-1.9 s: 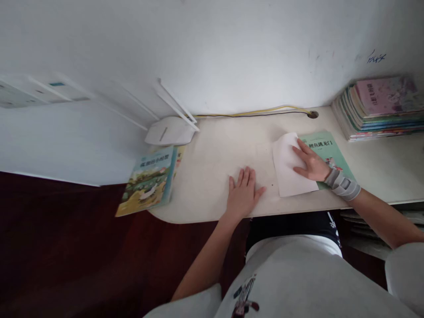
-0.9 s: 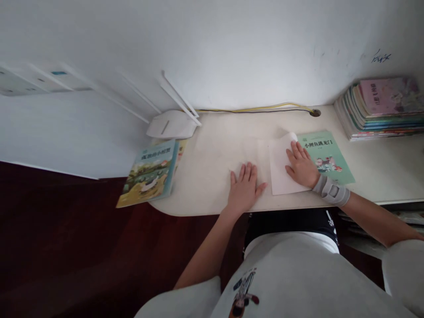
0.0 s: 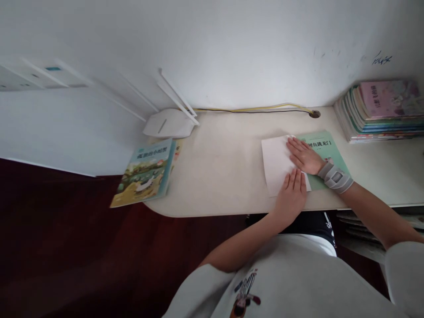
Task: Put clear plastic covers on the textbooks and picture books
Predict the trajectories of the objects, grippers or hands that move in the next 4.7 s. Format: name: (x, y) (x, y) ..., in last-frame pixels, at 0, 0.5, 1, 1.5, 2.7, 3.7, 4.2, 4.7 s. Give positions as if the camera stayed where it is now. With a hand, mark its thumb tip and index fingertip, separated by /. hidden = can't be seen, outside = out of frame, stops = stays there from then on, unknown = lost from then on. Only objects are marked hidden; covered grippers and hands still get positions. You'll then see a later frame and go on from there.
clear plastic book cover: (290, 165) (290, 164) (293, 163) (309, 166) (304, 169) stops
left hand: (302, 189)/(303, 175) (295, 188)/(300, 176) (254, 175)/(255, 176) (312, 181)/(304, 152) (290, 168)/(283, 154) (275, 145)/(275, 143) (304, 160)/(295, 148) (303, 164)/(298, 148)
right hand: (291, 156)/(286, 144) (290, 155)/(290, 141) (290, 179)/(294, 155) (314, 195)/(306, 173) (315, 168)/(316, 154) (324, 142)/(322, 140) (327, 142)/(324, 136) (290, 161)/(289, 148)

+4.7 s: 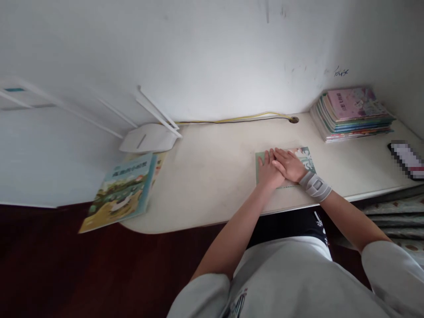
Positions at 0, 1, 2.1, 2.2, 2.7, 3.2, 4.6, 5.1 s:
green picture book: (286, 168) (283, 168) (287, 169) (286, 169) (286, 169) (286, 171) hidden (351, 101)
left hand: (285, 165)/(280, 151) (258, 152)/(251, 143) (259, 153)/(255, 160) (259, 154)/(255, 155) (260, 154)/(261, 155) (262, 156)/(264, 157) (264, 153)/(266, 153) (232, 147)/(230, 139)
right hand: (272, 163)/(271, 152) (288, 152)/(289, 145) (303, 144)/(307, 152) (302, 145)/(307, 151) (306, 145)/(308, 144) (303, 187)/(296, 182) unknown

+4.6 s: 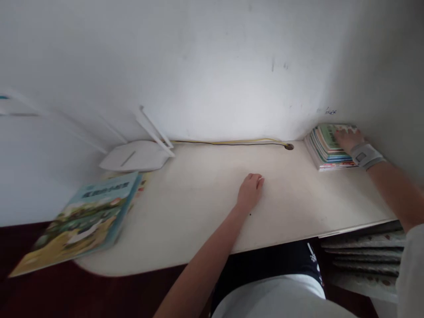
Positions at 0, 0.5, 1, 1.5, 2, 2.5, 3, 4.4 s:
blue picture book: (83, 221) (83, 221) (83, 221) (83, 221) (83, 221) (100, 221) (225, 172) (254, 187)
clear plastic book cover: hidden (195, 176) (191, 177) (285, 158) (270, 195) (274, 190) (281, 187) (286, 189)
left hand: (261, 179)/(263, 179) (230, 171)/(228, 163) (211, 171)/(214, 171) (260, 182)/(272, 171) (203, 203)/(200, 193) (128, 222)/(124, 219) (193, 185)/(197, 176) (249, 205)/(235, 184)

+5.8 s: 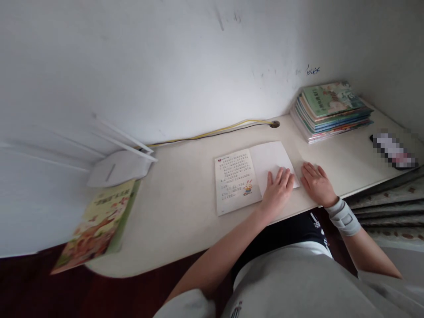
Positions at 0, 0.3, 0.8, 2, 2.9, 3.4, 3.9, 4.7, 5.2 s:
clear plastic book cover: (298, 163) (297, 164) (297, 162) (290, 162) (289, 164) (292, 163) (288, 163) (288, 166) (292, 165)
left hand: (289, 187)/(294, 177) (284, 186)/(287, 176) (289, 188)/(293, 177) (272, 145)/(270, 147) (272, 145)/(270, 146) (234, 190)/(226, 177) (216, 205)/(217, 191) (216, 206)/(221, 195) (221, 203)/(222, 194)
right hand: (303, 177)/(300, 168) (302, 179)/(299, 169) (299, 179)/(299, 168) (297, 179)/(297, 166) (296, 179)/(294, 167) (296, 179)/(296, 168) (285, 186)/(283, 175) (280, 194)/(279, 174) (270, 201)/(275, 179)

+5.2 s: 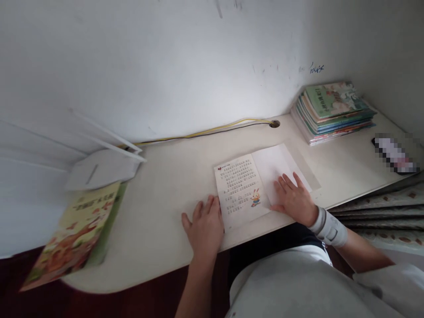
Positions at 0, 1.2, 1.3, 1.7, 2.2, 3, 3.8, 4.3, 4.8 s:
blue picture book: (258, 184) (263, 179) (262, 180) (265, 179) (267, 178) (271, 177) (288, 173) (284, 173) (278, 174)
clear plastic book cover: (293, 169) (292, 167) (292, 168) (294, 167) (296, 166) (309, 168) (253, 182) (248, 182) (242, 184)
left hand: (217, 209)/(218, 198) (223, 207)/(224, 196) (223, 207)/(224, 196) (223, 208)/(229, 195) (220, 193)/(224, 189) (225, 192)/(220, 180) (235, 199)/(231, 188) (278, 201)/(267, 185) (282, 204)/(267, 183)
right hand: (270, 206)/(275, 182) (253, 200)/(251, 179) (253, 200)/(252, 179) (258, 199)/(257, 178) (258, 199)/(257, 177) (297, 182)/(293, 180) (325, 186)/(317, 184) (311, 184)/(307, 172) (282, 203)/(284, 167)

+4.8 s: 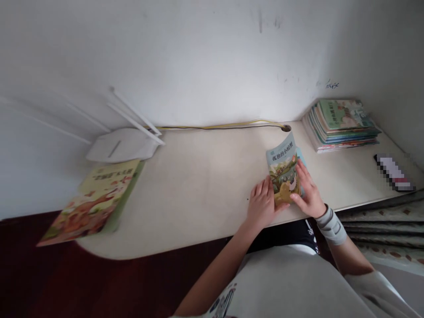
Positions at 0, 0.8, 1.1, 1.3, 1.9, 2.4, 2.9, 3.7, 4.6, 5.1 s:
blue picture book: (286, 173) (286, 174) (285, 175) (280, 175) (281, 177) (282, 177) (283, 179) (282, 179) (281, 179) (278, 180)
clear plastic book cover: (250, 178) (242, 178) (239, 178) (240, 178) (243, 180) (245, 180) (246, 180) (246, 181) (250, 183) (246, 184)
left hand: (286, 202)/(274, 181) (248, 197)/(244, 185) (243, 196)/(244, 189) (252, 198)/(247, 183) (257, 199)/(251, 184) (258, 199)/(248, 183) (259, 199)/(248, 182) (246, 198)/(241, 181) (269, 213)/(277, 198) (261, 218)/(271, 203)
right hand: (290, 198)/(295, 167) (265, 190)/(259, 177) (260, 192)/(256, 179) (259, 193)/(251, 183) (256, 170)/(258, 157) (259, 170)/(263, 158) (260, 171)/(265, 159) (260, 172)/(261, 162) (265, 167)/(264, 153) (259, 173)/(256, 158)

